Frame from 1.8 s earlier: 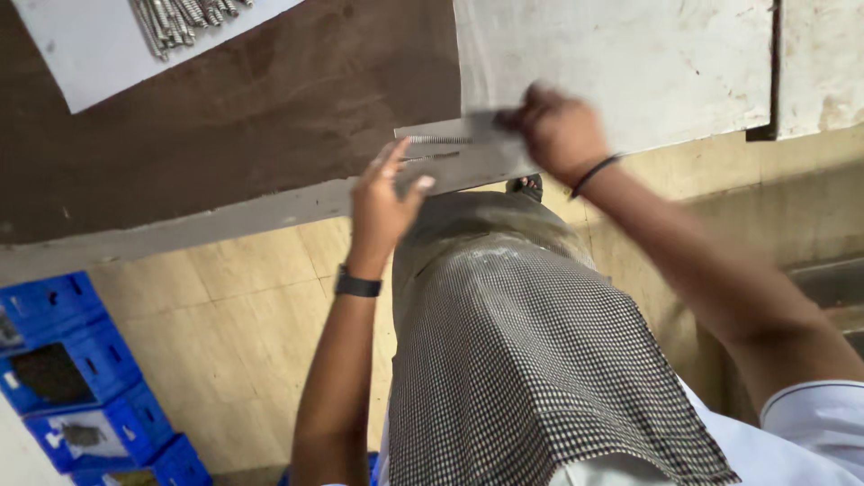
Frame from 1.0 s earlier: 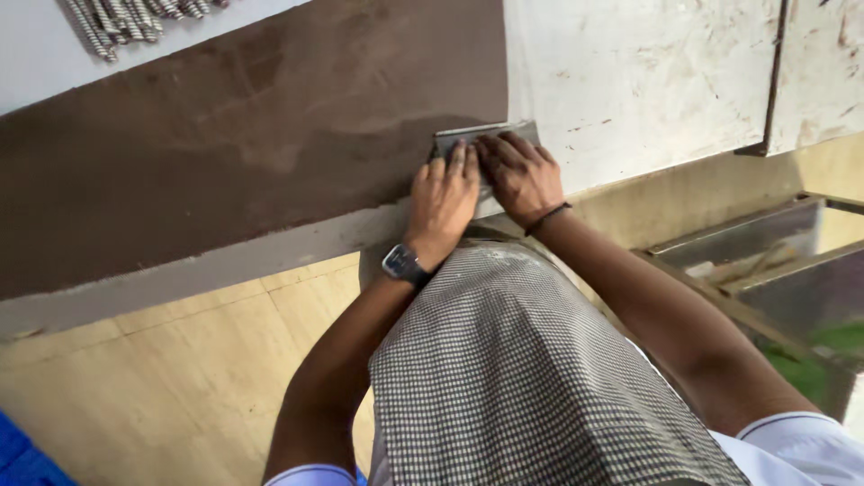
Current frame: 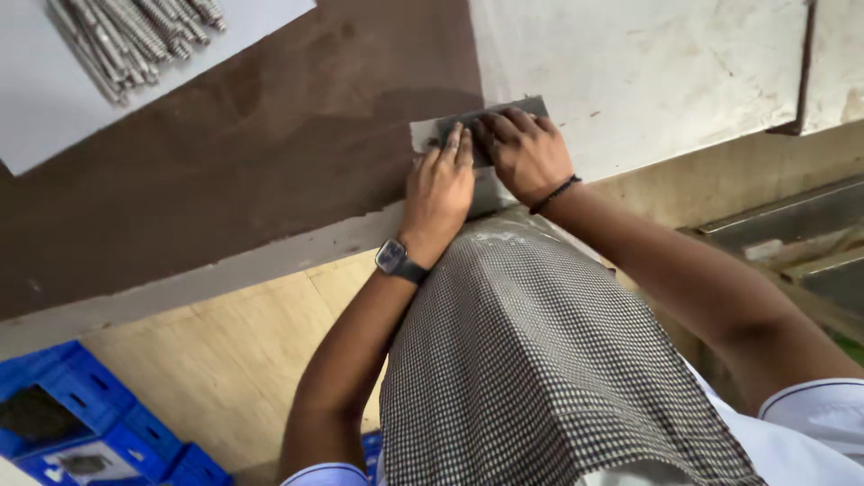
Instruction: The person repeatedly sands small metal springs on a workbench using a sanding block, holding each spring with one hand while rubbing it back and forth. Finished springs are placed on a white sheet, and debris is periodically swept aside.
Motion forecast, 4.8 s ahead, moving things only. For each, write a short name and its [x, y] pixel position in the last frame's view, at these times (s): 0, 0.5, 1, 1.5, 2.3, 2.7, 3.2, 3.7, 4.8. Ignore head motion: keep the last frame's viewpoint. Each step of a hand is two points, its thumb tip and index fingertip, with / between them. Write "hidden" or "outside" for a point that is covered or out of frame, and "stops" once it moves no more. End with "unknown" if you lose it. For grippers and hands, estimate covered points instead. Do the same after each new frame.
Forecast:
dark metal scraper: [493, 132] [470, 118] [520, 122] [472, 116] [501, 108] [473, 79] [462, 51] [513, 35] [494, 14]
left hand: [462, 169]/[457, 132] [438, 139]/[442, 109] [447, 111]/[442, 94] [451, 144]/[450, 108] [440, 79]/[435, 60] [444, 107]/[445, 70] [414, 78]/[434, 37] [455, 73]/[457, 20] outside
right hand: [492, 148]/[480, 123] [473, 125]/[460, 103] [526, 125]/[508, 108] [475, 131]/[461, 107] [508, 100]/[491, 87] [468, 95]/[459, 70] [467, 53]/[452, 35] [517, 40]/[505, 25] [507, 6]/[495, 0]

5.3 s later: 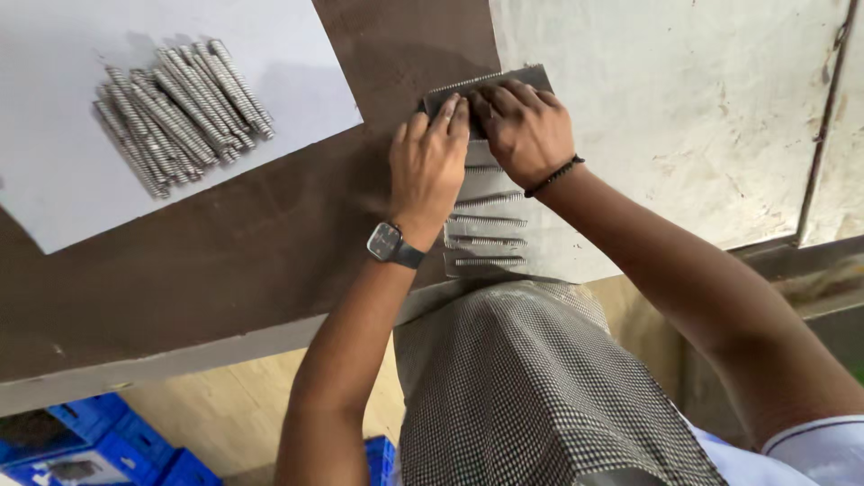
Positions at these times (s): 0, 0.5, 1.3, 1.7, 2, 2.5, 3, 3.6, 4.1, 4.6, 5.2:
dark metal scraper: [486, 103] [479, 69] [489, 62] [472, 36] [477, 23] [501, 18] outside outside outside outside outside
left hand: [462, 134]/[462, 101] [447, 97]/[449, 69] [459, 95]/[461, 60] [435, 74]/[441, 43] [401, 21]/outside [468, 64]/[460, 19] [423, 10]/outside [480, 49]/outside outside outside outside
right hand: [485, 115]/[480, 95] [480, 78]/[466, 55] [484, 73]/[473, 53] [470, 48]/[458, 22] [477, 24]/[458, 3] [497, 20]/[484, 1] outside outside outside outside outside

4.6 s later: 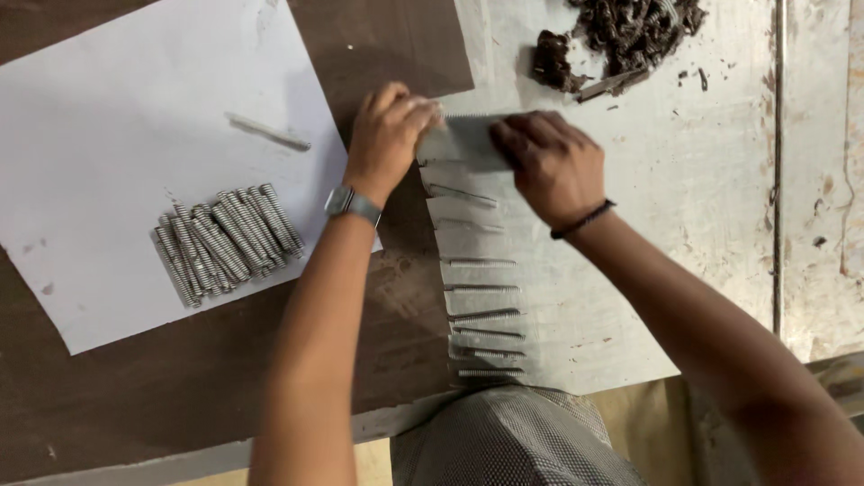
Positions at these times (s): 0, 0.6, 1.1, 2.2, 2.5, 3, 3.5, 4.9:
dark metal scraper: [497, 142] [459, 111] [461, 98] [448, 60] [455, 53] [469, 55] [438, 24] outside
left hand: [438, 112]/[443, 101] [426, 129]/[430, 105] [424, 71]/[422, 57] [413, 85]/[418, 59] [391, 37]/[412, 21] [431, 74]/[433, 45] [401, 45]/[409, 12] outside
right hand: [499, 130]/[492, 125] [456, 118]/[445, 96] [461, 99]/[448, 84] [446, 64]/[439, 51] [453, 48]/[447, 45] [460, 54]/[451, 41] [439, 25]/[425, 9] outside

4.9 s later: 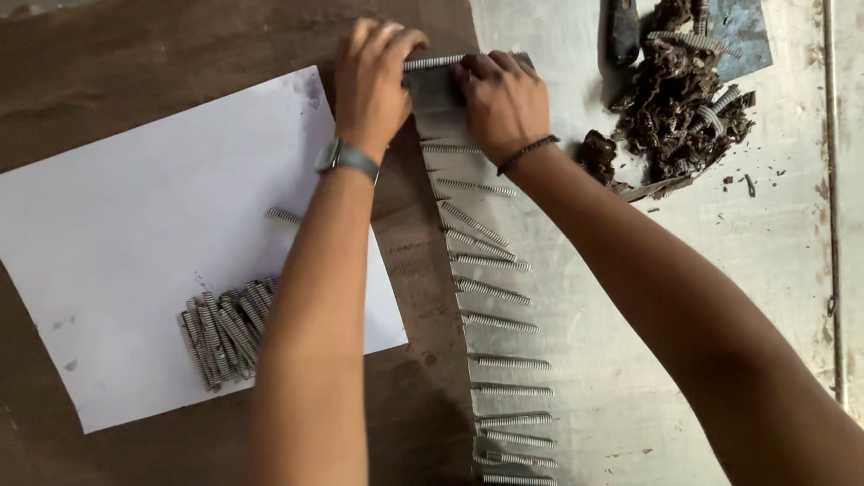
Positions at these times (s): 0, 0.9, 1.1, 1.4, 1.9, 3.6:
dark metal scraper: [467, 84] [457, 79] [452, 63] [464, 65] [510, 119] [492, 22]
left hand: [400, 80]/[416, 44] [414, 94]/[422, 74] [415, 71]/[419, 53] [407, 68]/[412, 26] outside [465, 64]/outside
right hand: [470, 87]/[456, 73] [456, 82]/[451, 70] [450, 60]/[445, 50] [467, 63]/[454, 50] [530, 109]/[508, 101] [490, 23]/[484, 13]

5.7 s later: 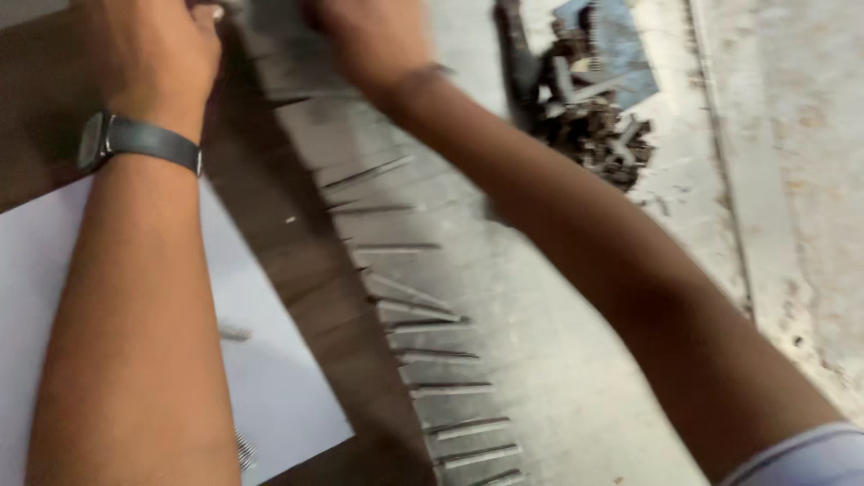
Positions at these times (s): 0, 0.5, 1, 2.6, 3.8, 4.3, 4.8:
dark metal scraper: [308, 24] [513, 153] [673, 323] [621, 384] hidden hidden [490, 409]
bunch of striped spring-like rolls: [432, 340] [432, 340] [432, 340] [432, 340] [432, 340] [442, 382] [450, 413]
right hand: [331, 12]/[321, 11] [511, 143]/[508, 127] [651, 309]/[650, 290] [632, 387]/[637, 360] unknown

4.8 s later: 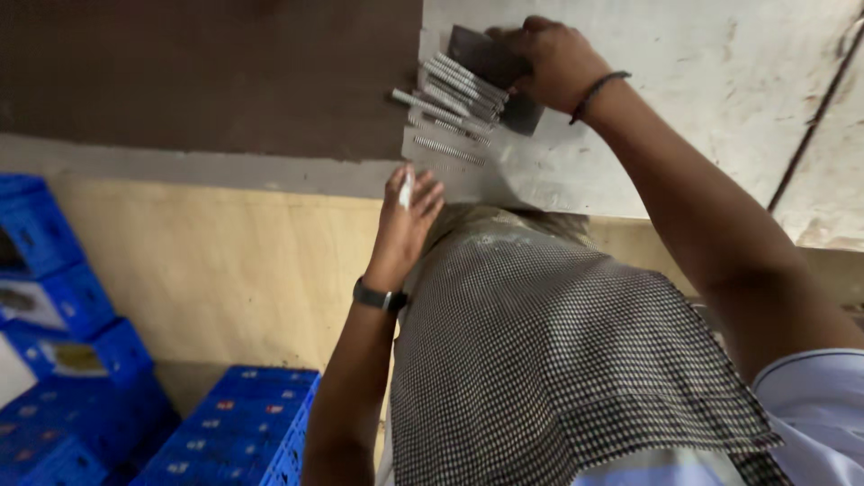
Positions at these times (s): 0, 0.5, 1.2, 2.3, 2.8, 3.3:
dark metal scraper: [497, 78] [479, 139] [209, 73] [553, 118] [552, 131] [590, 209]
bunch of striped spring-like rolls: [459, 94] [429, 139] [278, 57] outside outside outside
left hand: [399, 176]/[411, 167] [398, 140]/[415, 134] [263, 46]/[254, 16] outside outside outside
right hand: [516, 88]/[491, 29] [484, 146]/[471, 100] [256, 106]/[242, 69] [560, 133]/[588, 117] [560, 151]/[587, 131] [597, 192]/[613, 179]

